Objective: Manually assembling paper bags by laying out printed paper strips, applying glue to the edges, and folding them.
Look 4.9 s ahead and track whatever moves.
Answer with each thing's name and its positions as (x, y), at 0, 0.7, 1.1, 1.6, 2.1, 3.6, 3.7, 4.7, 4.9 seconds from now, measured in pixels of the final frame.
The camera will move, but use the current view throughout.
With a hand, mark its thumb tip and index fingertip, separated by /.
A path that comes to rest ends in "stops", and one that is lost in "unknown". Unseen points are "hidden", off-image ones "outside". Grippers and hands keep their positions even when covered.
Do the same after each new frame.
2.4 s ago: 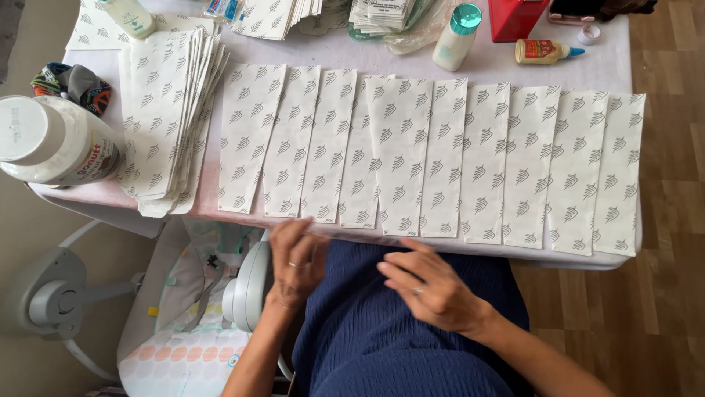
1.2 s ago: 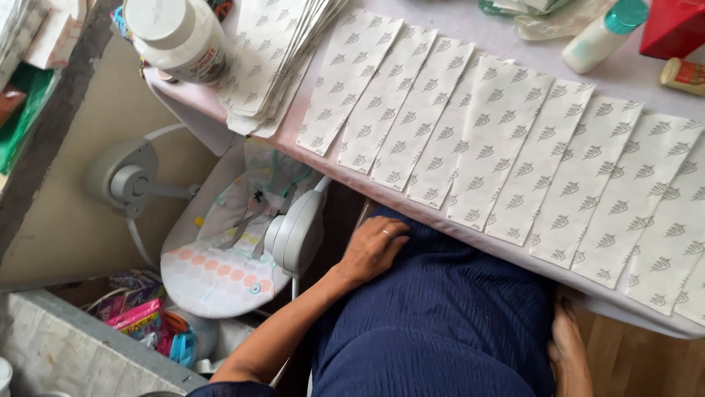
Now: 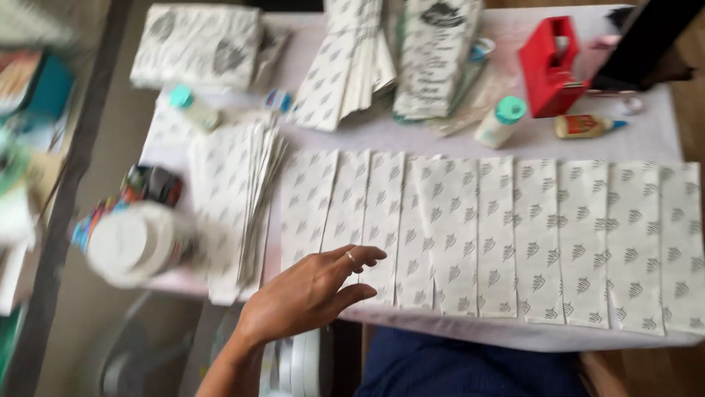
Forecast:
dark brown cloth: (661, 64) (661, 64) (663, 67) outside (509, 387) (524, 372) (521, 389) stops
bunch of leaf-printed white paper bags: (479, 237) (479, 237) (479, 237) (479, 237) (479, 237) (479, 237) (479, 237) (451, 242) (445, 239)
left hand: (373, 293)/(380, 260) (483, 241)/(492, 212) (618, 255)/(622, 228) (556, 339)/(556, 313) (509, 380)/(493, 386) (488, 368)/(495, 371) (494, 379)/(469, 377) (423, 235)/(378, 207) (399, 224)/(350, 209)

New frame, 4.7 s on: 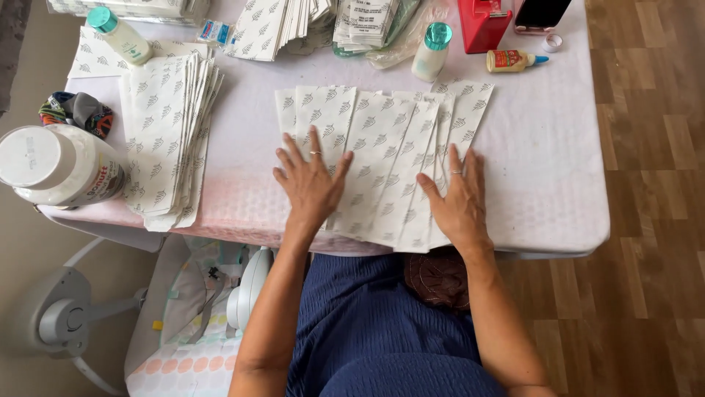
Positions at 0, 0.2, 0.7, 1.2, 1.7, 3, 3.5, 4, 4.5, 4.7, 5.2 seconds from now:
bunch of leaf-printed white paper bags: (383, 165) (380, 166) (389, 164) (387, 158) (386, 171) (409, 161) (411, 162) (397, 166) (353, 151) (358, 159) (367, 172)
left hand: (348, 151)/(307, 132) (328, 146)/(281, 138) (378, 170)/(330, 151) (371, 158)/(336, 128) (347, 163)/(346, 124) (397, 146)/(369, 112) (406, 153)/(372, 120) (401, 154)/(372, 136) (358, 162)/(362, 143) (357, 161)/(362, 135) (361, 177)/(358, 139)
right hand: (422, 175)/(457, 148) (435, 170)/(475, 159) (408, 176)/(442, 145) (390, 165)/(435, 123) (391, 194)/(431, 152) (404, 185)/(444, 147) (414, 188)/(453, 153) (405, 191)/(451, 159) (401, 187)/(399, 152) (406, 197)/(401, 165) (428, 202)/(430, 183)

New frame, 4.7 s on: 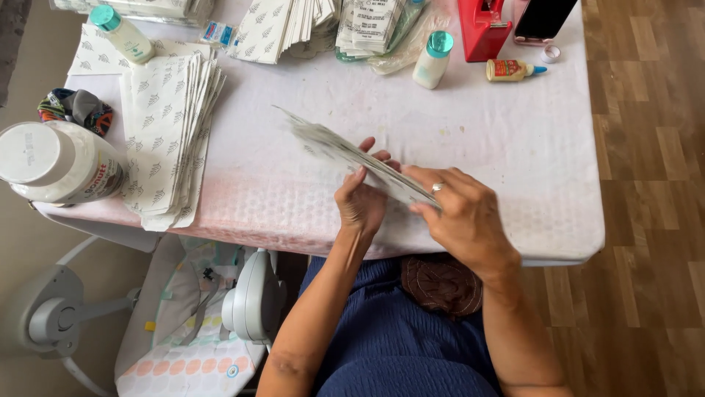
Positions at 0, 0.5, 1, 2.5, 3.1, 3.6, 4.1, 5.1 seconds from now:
bunch of leaf-printed white paper bags: (361, 165) (370, 178) (374, 182) (411, 209) (412, 203) (412, 204) (412, 204) (414, 222)
left hand: (361, 167)/(365, 141) (364, 183)/(362, 146) (364, 188)/(360, 147) (368, 208)/(355, 173) (366, 207)/(351, 172) (372, 208)/(355, 174) (373, 208)/(357, 176) (375, 223)/(362, 194)
right hand: (409, 204)/(405, 172) (431, 209)/(434, 191) (438, 234)/(445, 185) (504, 214)/(505, 204) (504, 203)/(506, 202) (499, 211)/(500, 208) (499, 207)/(499, 205) (484, 238)/(512, 184)

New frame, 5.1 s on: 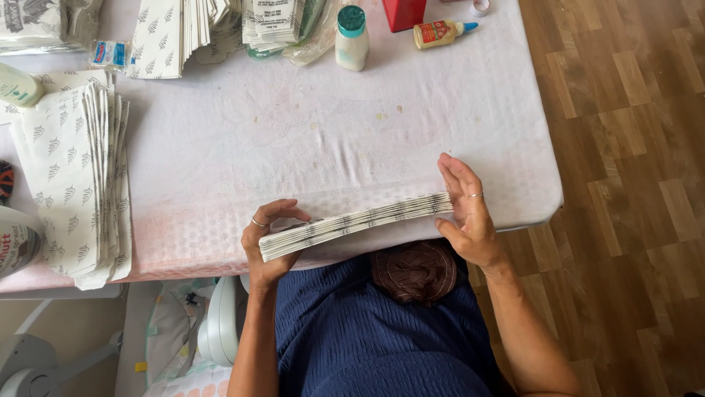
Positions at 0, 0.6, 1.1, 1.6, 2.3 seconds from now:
bunch of leaf-printed white paper bags: (357, 223) (349, 237) (333, 367) outside (415, 365)
left hand: (317, 232)/(295, 205) (302, 257)/(276, 213) (421, 374)/(383, 376) outside (426, 356)/(416, 340)
right hand: (435, 222)/(450, 161) (438, 232)/(444, 213) (414, 350)/(416, 351) outside (422, 342)/(426, 344)

